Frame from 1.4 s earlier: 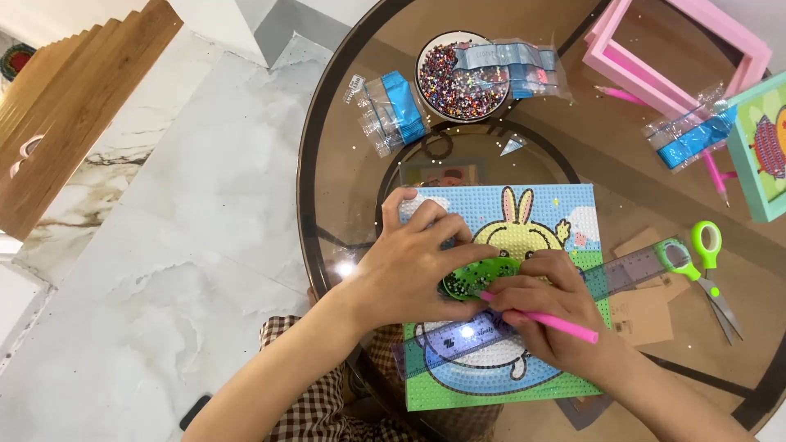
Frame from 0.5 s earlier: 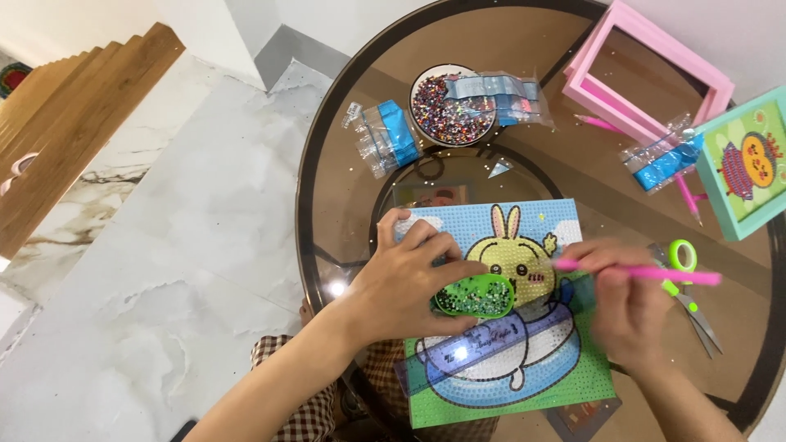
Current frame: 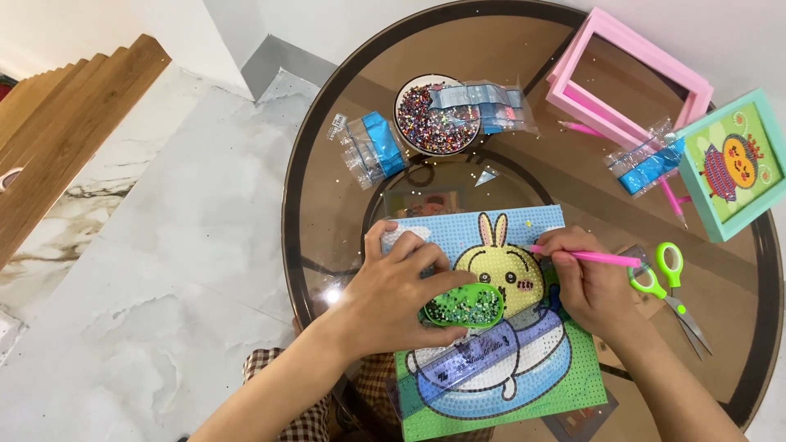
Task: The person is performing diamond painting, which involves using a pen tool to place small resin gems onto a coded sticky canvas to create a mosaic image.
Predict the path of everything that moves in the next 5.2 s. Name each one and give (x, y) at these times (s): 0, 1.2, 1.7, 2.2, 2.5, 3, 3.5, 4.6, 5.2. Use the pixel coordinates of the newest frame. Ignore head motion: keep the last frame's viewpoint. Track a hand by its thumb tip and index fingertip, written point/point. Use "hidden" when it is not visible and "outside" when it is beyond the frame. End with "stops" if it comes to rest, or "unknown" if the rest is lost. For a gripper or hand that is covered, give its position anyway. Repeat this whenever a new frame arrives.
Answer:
pink diamond painting pen: (586, 255) (577, 253) (574, 246) (609, 237) (596, 240) (629, 244) (607, 194) (686, 213) (670, 283)
green gem tray: (464, 306) (463, 303) (461, 307) (434, 254) (426, 248) (433, 246) (433, 246) (433, 246) (450, 273)
translucent purple ruler: (516, 336) (516, 336) (516, 336) (516, 336) (516, 336) (511, 332) (497, 290) (505, 350) (505, 350)
left hand: (467, 332)/(472, 281) (465, 329)/(471, 276) (462, 333)/(469, 282) (444, 277)/(431, 232) (433, 268)/(418, 224) (472, 343)/(475, 250) (455, 304)/(478, 279) (440, 272)/(446, 216) (456, 298)/(456, 243)
right hand: (560, 253)/(546, 250) (553, 251)/(540, 248) (548, 246)/(532, 243) (575, 257)/(596, 262) (558, 265)/(590, 259) (586, 289)/(626, 279) (551, 207)/(595, 206) (632, 212)/(666, 224) (645, 281)/(622, 242)

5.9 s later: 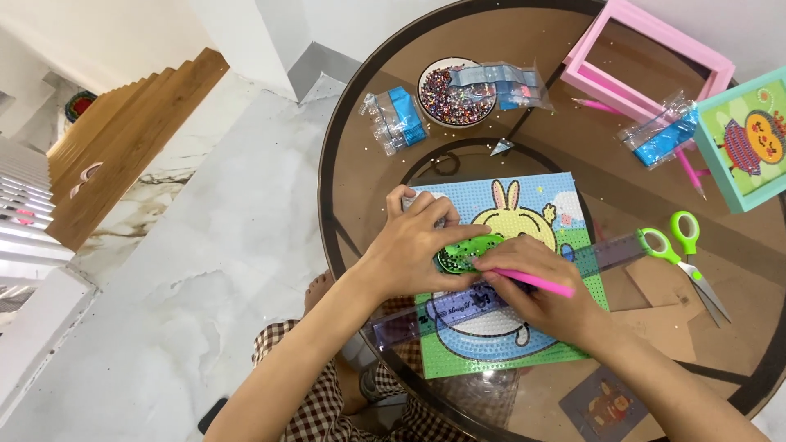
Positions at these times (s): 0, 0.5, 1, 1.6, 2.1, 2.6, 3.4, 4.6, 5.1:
pink diamond painting pen: (526, 279) (517, 290) (511, 289) (510, 289) (589, 224) (579, 220) (576, 219) (644, 233) (677, 241)
green gem tray: (470, 253) (471, 254) (470, 252) (468, 253) (470, 253) (470, 251) (470, 250) (436, 205) (440, 205)
left hand: (477, 272)/(478, 231) (471, 269)/(478, 232) (470, 268)/(479, 230) (470, 269)/(479, 231) (479, 275)/(481, 228) (479, 274)/(480, 228) (478, 273)/(480, 226) (445, 221)/(431, 183) (468, 261)/(464, 189)
right hand: (486, 274)/(473, 266) (482, 281)/(467, 273) (479, 282)/(462, 271) (479, 280)/(462, 272) (555, 216)/(541, 208) (545, 216)/(535, 214) (542, 215)/(531, 212) (596, 229)/(629, 236) (625, 276)/(658, 243)

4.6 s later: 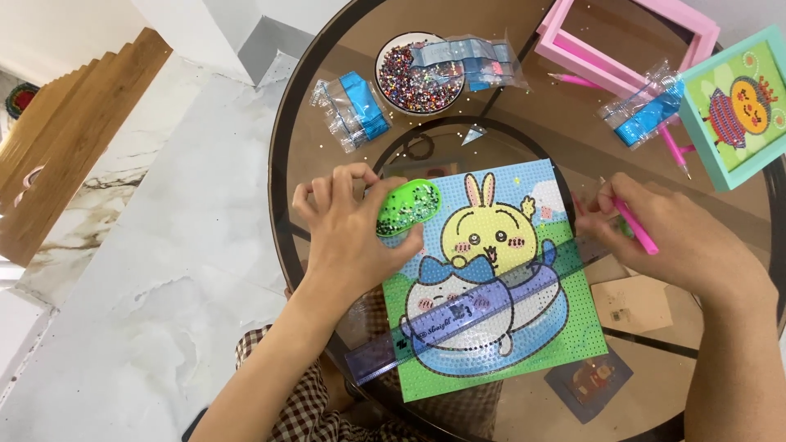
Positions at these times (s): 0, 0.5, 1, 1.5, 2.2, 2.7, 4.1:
pink diamond painting pen: (634, 225) (668, 228) (643, 178) (567, 132) (672, 231) (667, 238) (494, 258)
green gem tray: (407, 207) (410, 208) (410, 208) (410, 208) (410, 208) (410, 208) (434, 237)
translucent purple ruler: (491, 302) (492, 306) (467, 281) (454, 260) (508, 321) (494, 324) (479, 325)
left hand: (418, 225)/(399, 183) (446, 269)/(436, 191) (452, 280)/(460, 225) (445, 266)/(455, 254) (455, 269)/(426, 169) (451, 281)/(438, 169) (429, 258)/(432, 216)
right hand: (583, 222)/(618, 227) (613, 268)/(647, 231) (583, 192)/(614, 169) (519, 142)/(549, 128) (614, 245)/(650, 232) (611, 235)/(637, 239) (448, 258)/(437, 259)

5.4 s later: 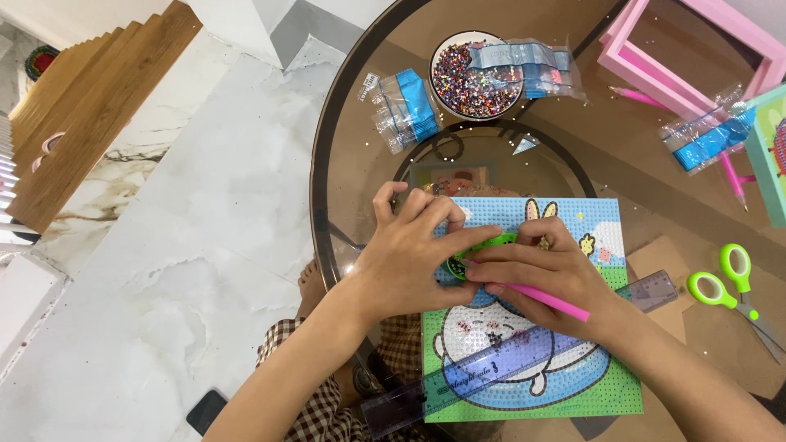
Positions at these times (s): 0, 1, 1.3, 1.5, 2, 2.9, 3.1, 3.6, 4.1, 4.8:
pink diamond painting pen: (531, 292) (533, 294) (545, 290) (563, 280) (595, 268) (566, 282) (566, 283) (615, 245) (598, 263) (590, 267)
green gem tray: (480, 255) (481, 254) (483, 253) (483, 253) (478, 233) (476, 231) (477, 231) (478, 237) (487, 239) (488, 239)
left hand: (470, 271)/(491, 233) (469, 272)/(493, 234) (471, 273)/(491, 232) (478, 275)/(487, 234) (477, 256)/(476, 208) (473, 257)/(475, 207) (472, 256)/(475, 209) (475, 262)/(475, 213) (503, 264)/(489, 235) (487, 238)/(480, 239)
right hand: (486, 286)/(468, 278) (486, 287)/(467, 279) (500, 285)/(479, 278) (511, 277)/(490, 270) (535, 271)/(519, 273) (519, 282)/(511, 295) (518, 283)/(512, 297) (558, 243)/(541, 252) (562, 257)/(524, 255) (553, 263)/(518, 258)

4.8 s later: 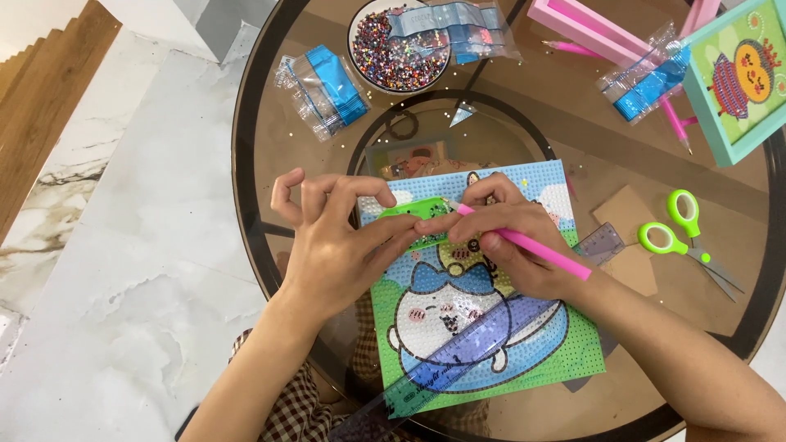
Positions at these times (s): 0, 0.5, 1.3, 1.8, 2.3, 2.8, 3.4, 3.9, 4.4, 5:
pink diamond painting pen: (522, 241) (647, 204) (574, 202) (528, 214) (508, 219) (517, 218) (510, 220) (512, 221) (501, 226) (481, 258)
left hand: (421, 222)/(412, 224) (411, 210)/(404, 221) (418, 218)/(406, 222) (420, 226)/(401, 224) (418, 252)/(400, 202) (422, 253)/(413, 205) stops
right hand: (484, 241)/(451, 240) (592, 194)/(552, 201) (521, 193)/(493, 183) (489, 216)/(482, 192) (467, 227)/(464, 206) (475, 220)/(467, 212) (471, 220)/(462, 213) (472, 219)/(460, 215) (464, 222)/(460, 222) (447, 240)/(448, 229)

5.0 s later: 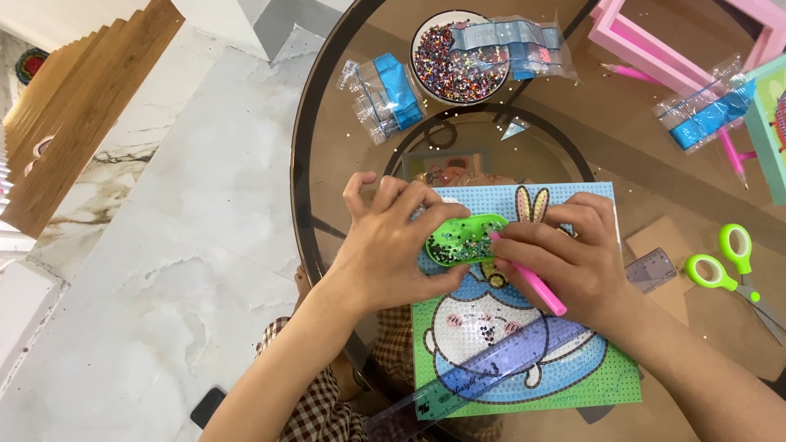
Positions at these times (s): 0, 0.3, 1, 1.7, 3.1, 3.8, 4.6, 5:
pink diamond painting pen: (528, 274) (540, 263) (539, 262) (536, 262) (529, 271) (528, 272) (525, 277) (570, 266)
right hand: (495, 252)/(497, 242) (505, 249)/(501, 240) (503, 250)/(501, 238) (504, 247)/(498, 238) (498, 252)/(495, 250) (503, 256)/(494, 249) (500, 267)/(496, 251) (536, 245)/(517, 249)

